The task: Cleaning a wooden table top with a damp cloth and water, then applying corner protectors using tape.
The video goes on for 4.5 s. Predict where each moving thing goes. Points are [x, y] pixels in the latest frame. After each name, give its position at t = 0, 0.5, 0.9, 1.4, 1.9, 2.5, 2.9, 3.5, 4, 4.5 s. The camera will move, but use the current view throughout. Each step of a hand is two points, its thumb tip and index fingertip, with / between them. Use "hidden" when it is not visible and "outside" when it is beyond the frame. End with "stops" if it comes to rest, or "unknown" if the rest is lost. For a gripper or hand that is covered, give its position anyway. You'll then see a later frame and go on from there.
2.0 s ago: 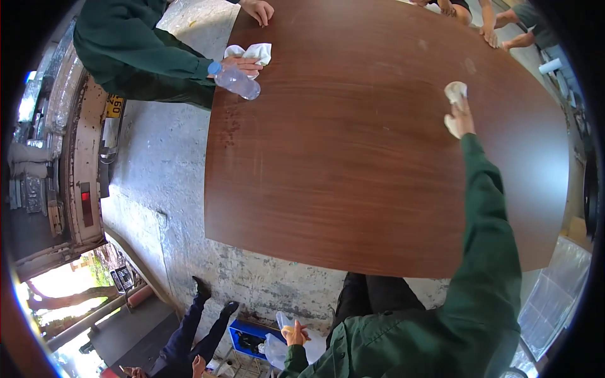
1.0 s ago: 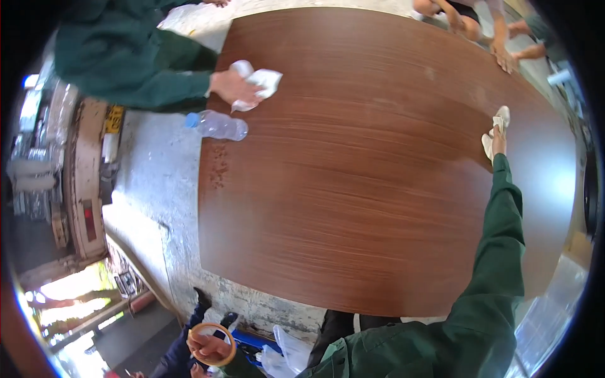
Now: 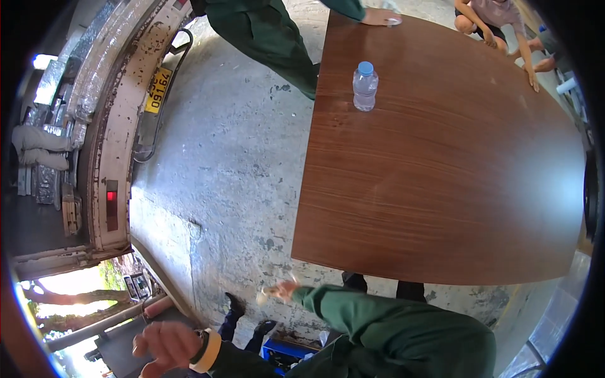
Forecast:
off-white cleaning cloth: [268, 294] [423, 209] [482, 217] [513, 209] [543, 286] [567, 286] hidden hidden hidden hidden
clear plastic water bottle with blue cap: [365, 87] [365, 87] [358, 84] [486, 155] [522, 358] hidden hidden hidden hidden hidden
left hand: [154, 377]/[136, 350] [352, 141]/[314, 107] [368, 93]/[344, 80] [466, 173]/[448, 120] [496, 358]/[528, 310] unknown
right hand: [273, 283]/[268, 279] [447, 207]/[437, 196] [501, 213]/[494, 205] [534, 213]/[524, 196] [553, 296]/[552, 274] [547, 316]/[561, 290] [555, 317]/[563, 296] unknown

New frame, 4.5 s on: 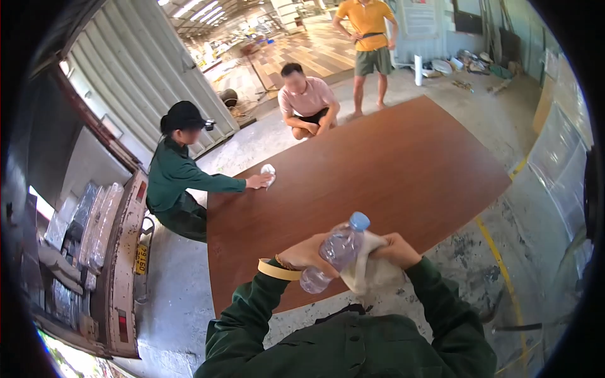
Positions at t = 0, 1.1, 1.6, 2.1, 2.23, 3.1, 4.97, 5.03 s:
off-white cleaning cloth: [369, 269] [428, 191] [430, 199] [431, 194] [433, 191] [461, 192] [434, 237] [437, 239]
clear plastic water bottle with blue cap: [337, 251] [415, 201] [413, 196] [407, 196] [406, 194] [341, 194] [387, 180] [387, 181]
left hand: [337, 276]/[353, 243] [415, 221]/[404, 200] [411, 216]/[400, 200] [403, 212]/[398, 195] [404, 211]/[398, 193] [341, 198]/[324, 196] [386, 183]/[374, 183] [385, 182]/[373, 183]
right hand: [374, 254]/[367, 245] [432, 179]/[422, 184] [433, 184]/[423, 189] [434, 178]/[425, 184] [436, 175]/[427, 182] [455, 197]/[457, 188] [429, 239]/[433, 232] [430, 243]/[442, 235]

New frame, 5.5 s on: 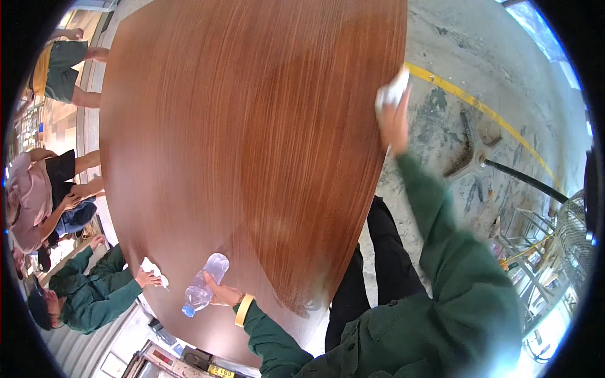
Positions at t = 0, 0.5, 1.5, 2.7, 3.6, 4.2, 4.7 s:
off-white cleaning cloth: [391, 94] [387, 149] outside outside [389, 93] [407, 37] [385, 141]
clear plastic water bottle with blue cap: [205, 284] [199, 281] [190, 263] [122, 177] [162, 62] [99, 26] [99, 26]
left hand: [205, 276]/[196, 282] [204, 276]/[198, 279] [204, 278]/[202, 284] [184, 234]/[176, 241] [168, 140]/[153, 162] [302, 126]/[276, 119] [300, 127]/[274, 119]
right hand: [386, 113]/[388, 100] [380, 155]/[387, 145] outside [244, 1]/outside [366, 101]/[385, 83] [400, 33]/[398, 35] [377, 150]/[383, 140]

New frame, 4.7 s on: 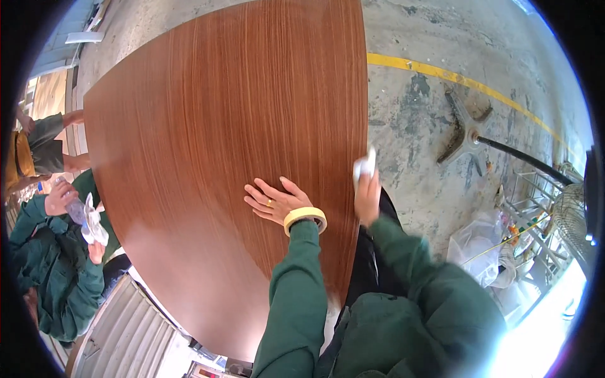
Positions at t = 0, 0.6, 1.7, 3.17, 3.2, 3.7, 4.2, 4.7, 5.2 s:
off-white cleaning cloth: [365, 170] [366, 59] [281, 206] [283, 207] [283, 208] [283, 205] [286, 204] [284, 206] hidden
left hand: [279, 184]/[253, 183] [283, 178]/[257, 179] [295, 211]/[269, 201] [299, 212]/[270, 200] stops
right hand: [358, 181]/[362, 169] [364, 52]/[365, 49] [359, 144]/[357, 141] [361, 113]/[361, 107] [360, 112]/[362, 106] [364, 88]/[364, 91] [367, 68]/[367, 77] [365, 83]/[362, 89] [365, 50]/[365, 57]

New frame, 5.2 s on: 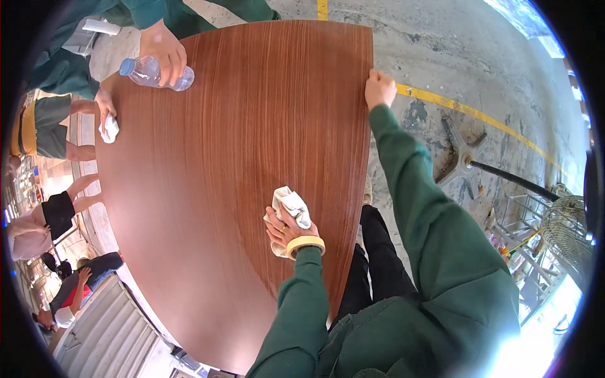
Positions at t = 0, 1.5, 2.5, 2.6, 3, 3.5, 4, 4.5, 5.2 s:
right hand: [372, 76]/[372, 83] [374, 67]/[375, 73] [373, 70]/[374, 69] [369, 80]/[371, 83] [376, 74]/[379, 72] [372, 73]/[373, 79] [378, 83]/[381, 84] [371, 75]/[368, 79] [373, 87]/[371, 90]

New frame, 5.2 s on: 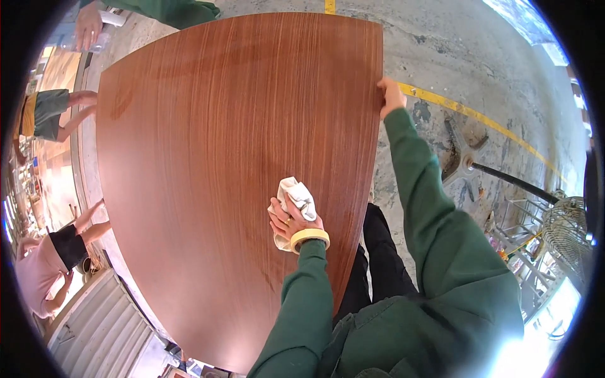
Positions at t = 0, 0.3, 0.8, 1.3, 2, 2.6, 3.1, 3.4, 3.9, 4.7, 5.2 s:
right hand: [385, 81]/[382, 84] [387, 89]/[384, 92] [387, 78]/[385, 80] [382, 76]/[383, 79] [382, 64]/[383, 68] [385, 54]/[387, 58] [384, 62]/[384, 67] [382, 59]/[384, 63] [383, 52]/[384, 56] [386, 49]/[386, 54] [384, 57]/[384, 60]

